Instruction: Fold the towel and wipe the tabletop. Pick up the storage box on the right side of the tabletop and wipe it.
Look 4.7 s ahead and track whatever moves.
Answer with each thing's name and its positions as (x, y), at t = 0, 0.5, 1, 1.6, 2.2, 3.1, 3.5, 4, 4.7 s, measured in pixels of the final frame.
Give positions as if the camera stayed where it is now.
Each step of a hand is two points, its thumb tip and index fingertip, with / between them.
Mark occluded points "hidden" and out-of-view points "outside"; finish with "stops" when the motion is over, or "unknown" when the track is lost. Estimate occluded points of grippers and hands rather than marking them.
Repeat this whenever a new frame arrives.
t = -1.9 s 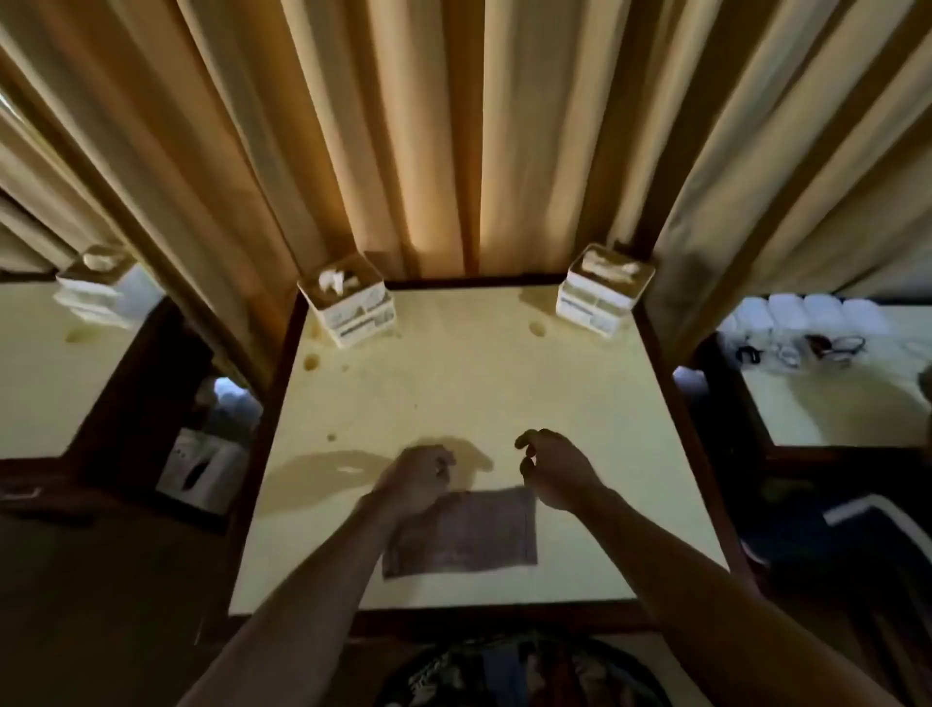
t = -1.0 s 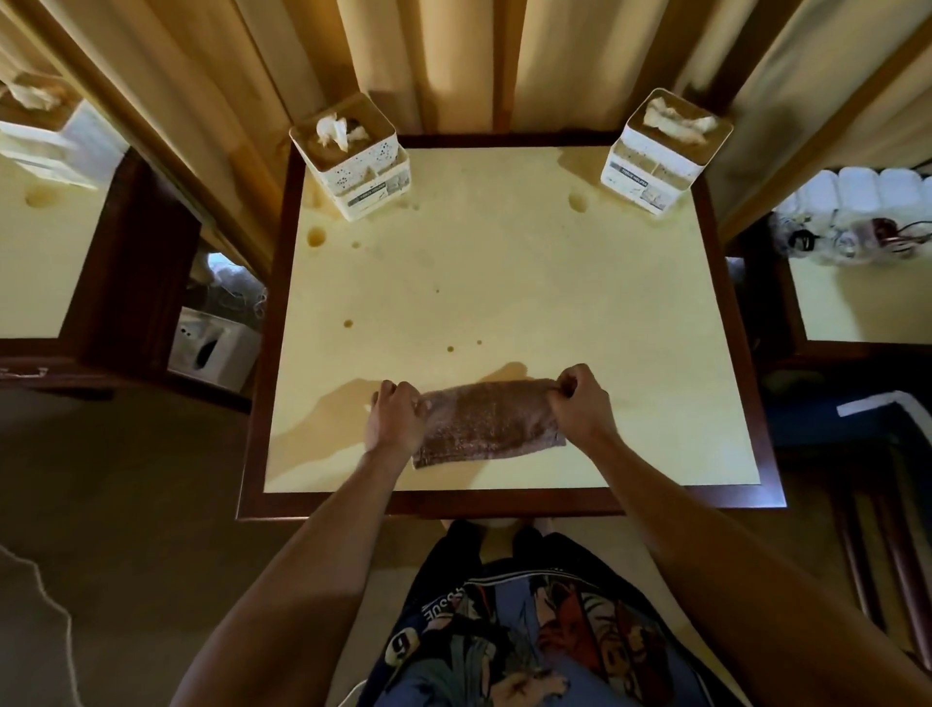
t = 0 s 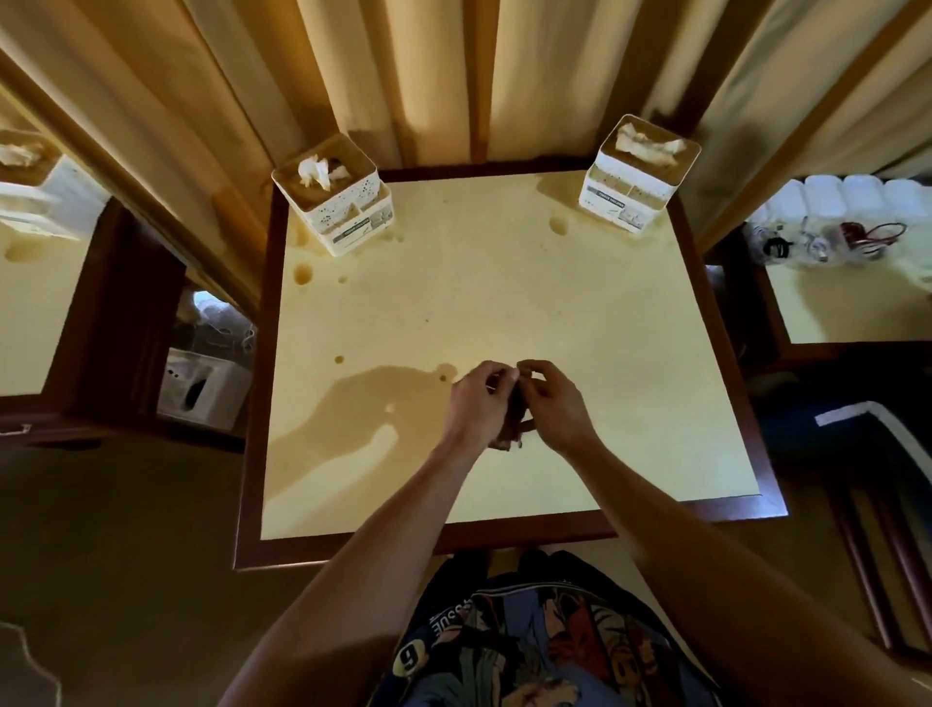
brown towel: (510, 414) (542, 398) (701, 414) (847, 382) (846, 251) (722, 176) (708, 173) (717, 157) (664, 203)
white storage box with wooden tissue lid: (636, 175) (636, 175) (636, 175) (636, 175) (636, 175) (646, 168) (649, 165) stops
left hand: (512, 368)/(515, 372) (521, 348)/(532, 342) (677, 405)/(666, 395) (803, 346)/(786, 349) (846, 188)/(836, 178) (675, 178)/(622, 117) (667, 183)/(625, 109) stops
right hand: (522, 375)/(517, 371) (553, 378)/(548, 372) (713, 384)/(709, 371) (835, 349)/(824, 341) (864, 215)/(786, 237) (716, 150)/(689, 174) (699, 161)/(684, 180) (718, 139)/(693, 163) (683, 174)/(672, 201)

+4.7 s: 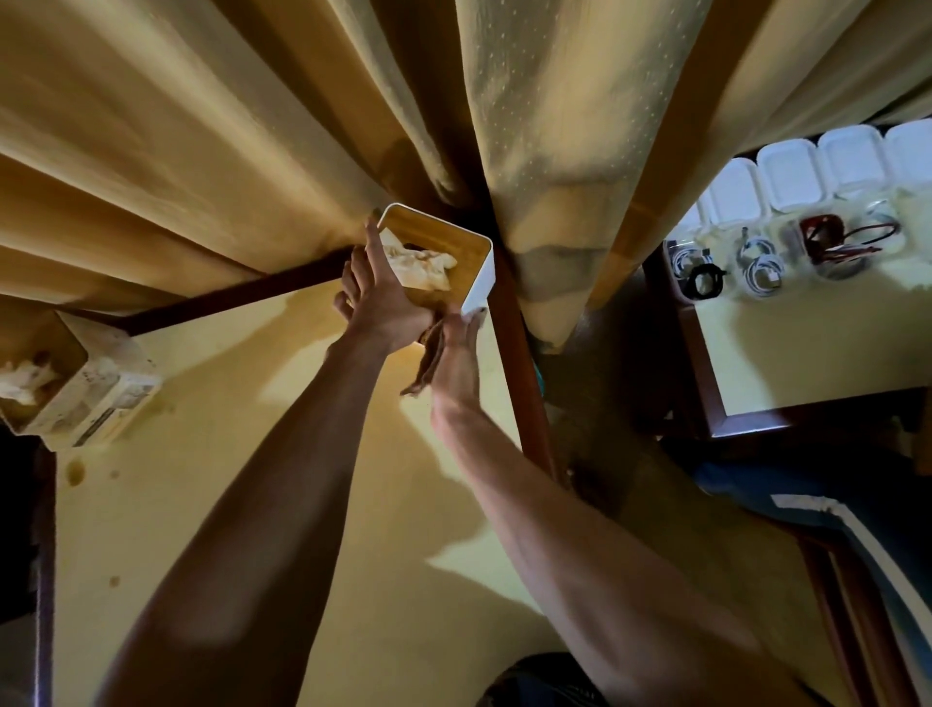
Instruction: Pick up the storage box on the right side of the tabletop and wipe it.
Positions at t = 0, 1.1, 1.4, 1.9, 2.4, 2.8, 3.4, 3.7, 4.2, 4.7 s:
brown towel: (431, 357) (513, 474) (498, 466) (432, 430) (406, 356) (384, 357) (358, 252) (374, 218) (349, 289) (403, 371)
white storage box with wooden tissue lid: (434, 273) (424, 299) (424, 299) (423, 290) (414, 282) stops
left hand: (448, 308)/(365, 221) (486, 456)/(486, 462) (458, 453)/(473, 443) (430, 420)/(444, 408) (426, 353)/(411, 343) (387, 331)/(370, 328) (335, 248)/(377, 257) (363, 200)/(386, 209) (323, 274)/(371, 288) (422, 343)/(400, 339)
right hand: (458, 304)/(480, 313) (524, 412)/(484, 424) (516, 442)/(495, 433) (441, 330)/(443, 295) (422, 321)/(438, 219) (426, 317)/(439, 211) (416, 321)/(437, 214) (423, 321)/(440, 212) (418, 317)/(440, 210) (418, 324)/(440, 216)

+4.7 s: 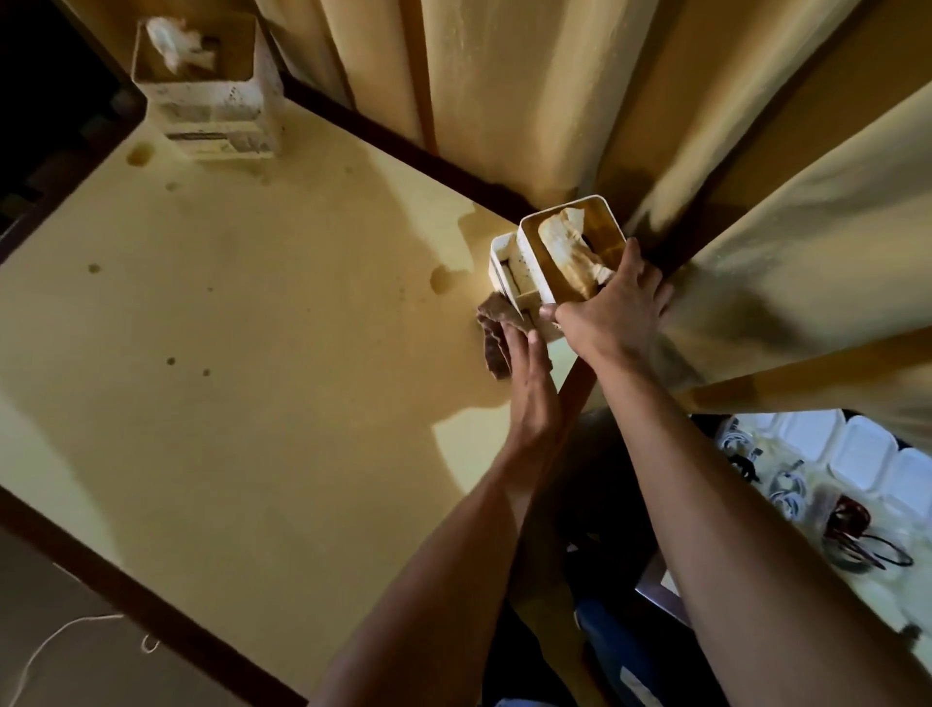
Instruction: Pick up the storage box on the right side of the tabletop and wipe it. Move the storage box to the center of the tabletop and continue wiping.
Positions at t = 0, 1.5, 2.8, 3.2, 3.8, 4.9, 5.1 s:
brown towel: (497, 329) (267, 410) hidden (283, 475) (243, 436) (232, 608) (256, 595)
white storage box with wooden tissue lid: (561, 267) (418, 411) (291, 499) (294, 500) (284, 500) (280, 489) (281, 487)
left hand: (541, 323)/(512, 302) (247, 416)/(266, 398) (250, 422)/(291, 454) (251, 398)/(294, 418) (278, 455)/(301, 446) (234, 531)/(275, 544) (242, 490)/(299, 513)
right hand: (540, 305)/(638, 242) (403, 426)/(521, 355) (257, 552)/(366, 468) (257, 543)/(371, 469) (255, 546)/(376, 469) (282, 538)/(376, 466) (289, 544)/(375, 462)

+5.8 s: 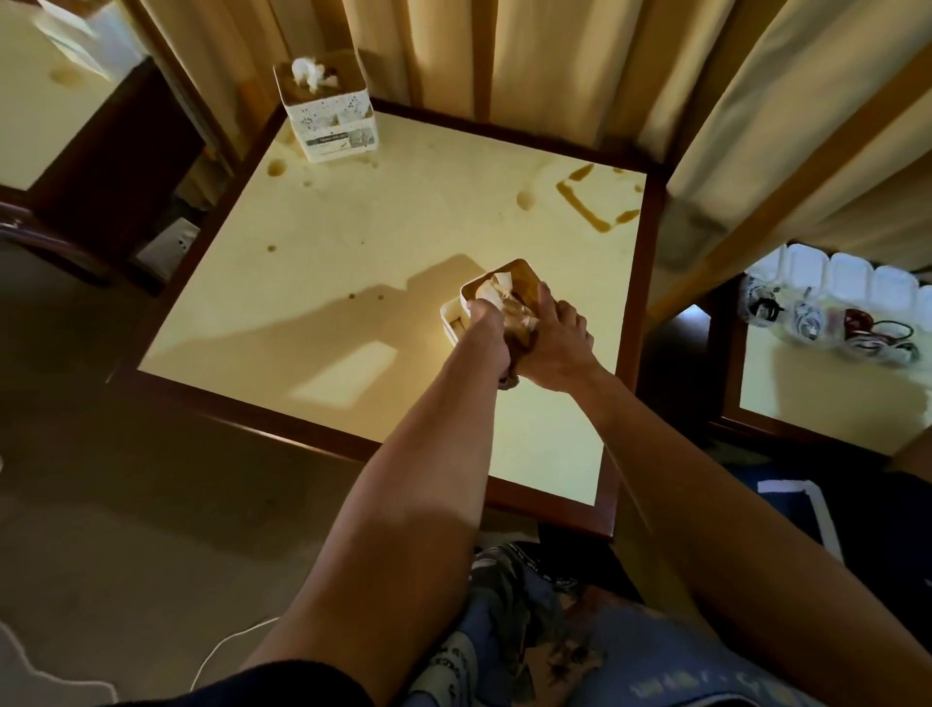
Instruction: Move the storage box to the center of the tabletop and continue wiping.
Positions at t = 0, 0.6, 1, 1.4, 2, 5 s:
brown towel: (508, 373) (497, 369) (513, 295) (584, 320) (586, 323) (565, 317)
white storage box with wooden tissue lid: (498, 311) (498, 320) (508, 340) (508, 340) (530, 319) (512, 319)
left hand: (478, 292)/(517, 328) (495, 345)/(508, 338) (495, 292)/(510, 293) (584, 293)/(585, 286) (546, 359)/(527, 255) (547, 354)/(514, 264)
right hand: (512, 365)/(545, 283) (519, 360)/(548, 279) (544, 309)/(544, 286) (599, 295)/(582, 291) (571, 319)/(572, 323) (553, 296)/(542, 315)

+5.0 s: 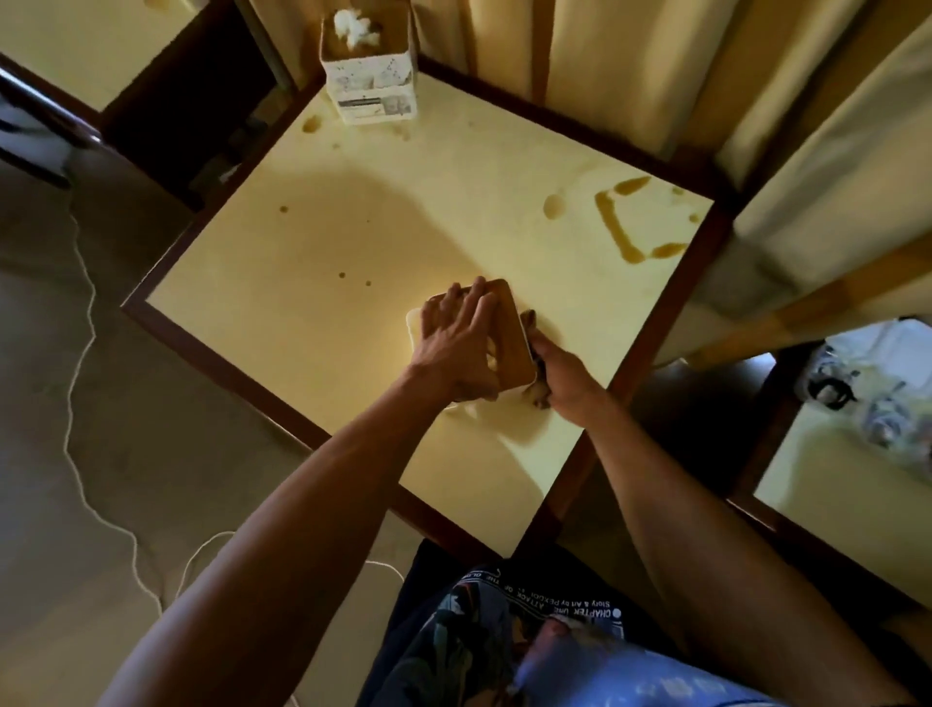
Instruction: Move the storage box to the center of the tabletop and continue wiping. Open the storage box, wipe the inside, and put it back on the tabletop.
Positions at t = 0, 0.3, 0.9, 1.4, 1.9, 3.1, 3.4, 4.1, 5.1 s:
brown towel: (534, 357) (529, 403) (471, 409) (427, 425) (465, 400) (403, 388) (391, 334) (407, 253) (446, 396)
left hand: (497, 394)/(490, 287) (493, 395)/(491, 294) (505, 389)/(499, 300) (494, 393)/(502, 297) (473, 359)/(489, 380) (367, 367)/(386, 356) (358, 317)/(405, 379) (409, 249)/(417, 240) (431, 394)/(459, 402)
right hand: (529, 330)/(509, 348) (546, 364)/(518, 379) (528, 385)/(522, 366) (456, 431)/(448, 419) (481, 401)/(488, 384) (452, 414)/(428, 402) (422, 353)/(407, 335) (432, 324)/(475, 309) (482, 330)/(494, 343)

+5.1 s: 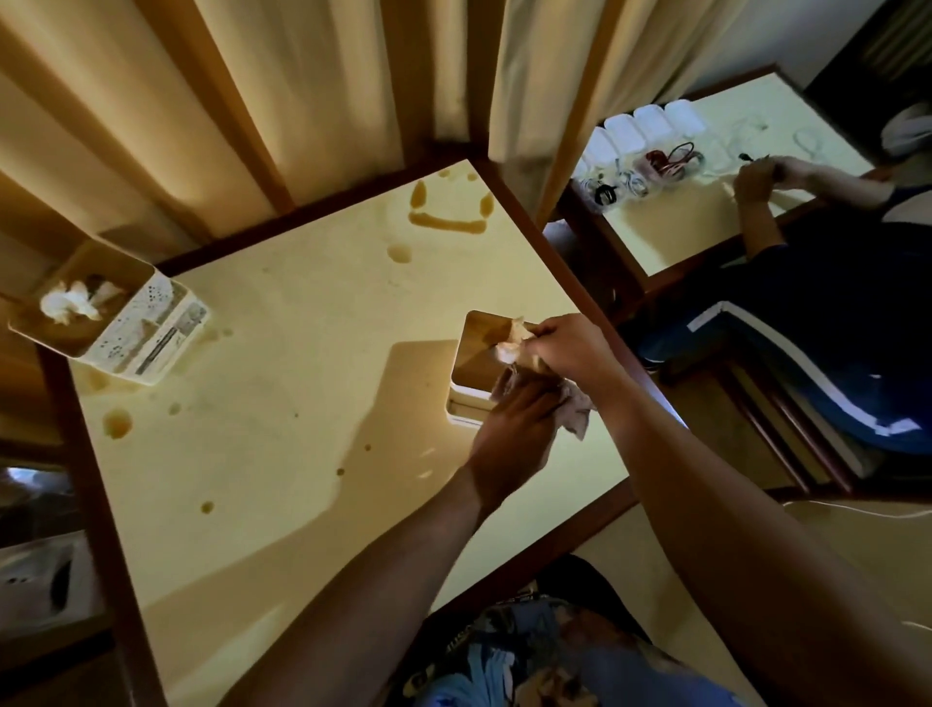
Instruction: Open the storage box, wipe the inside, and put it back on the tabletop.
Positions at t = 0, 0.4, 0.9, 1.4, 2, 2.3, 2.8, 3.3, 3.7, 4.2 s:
brown towel: (561, 404) (449, 365) (474, 319) (442, 339) (561, 317) (505, 288) (545, 335) (560, 400) (549, 432) (482, 457)
white storage box with wooden tissue lid: (494, 367) (508, 373) (507, 378) (508, 371) (522, 387) (514, 375) (523, 376) (525, 381) (522, 390) (507, 398)
left hand: (552, 417)/(574, 395) (461, 388)/(475, 366) (473, 343)/(496, 316) (430, 344)/(434, 351) (520, 318)/(520, 305) (493, 373)/(454, 338) (497, 379)/(460, 343) (497, 379)/(458, 344) (498, 381)/(461, 346) (429, 390)/(411, 387)
right hand: (516, 345)/(525, 347) (527, 349)/(527, 348) (527, 345)/(523, 350) (502, 390)/(481, 366) (561, 303)/(562, 311) (527, 304)/(514, 286) (589, 367)/(540, 336) (562, 453)/(568, 397) (536, 460)/(527, 428) (491, 464)/(479, 469)

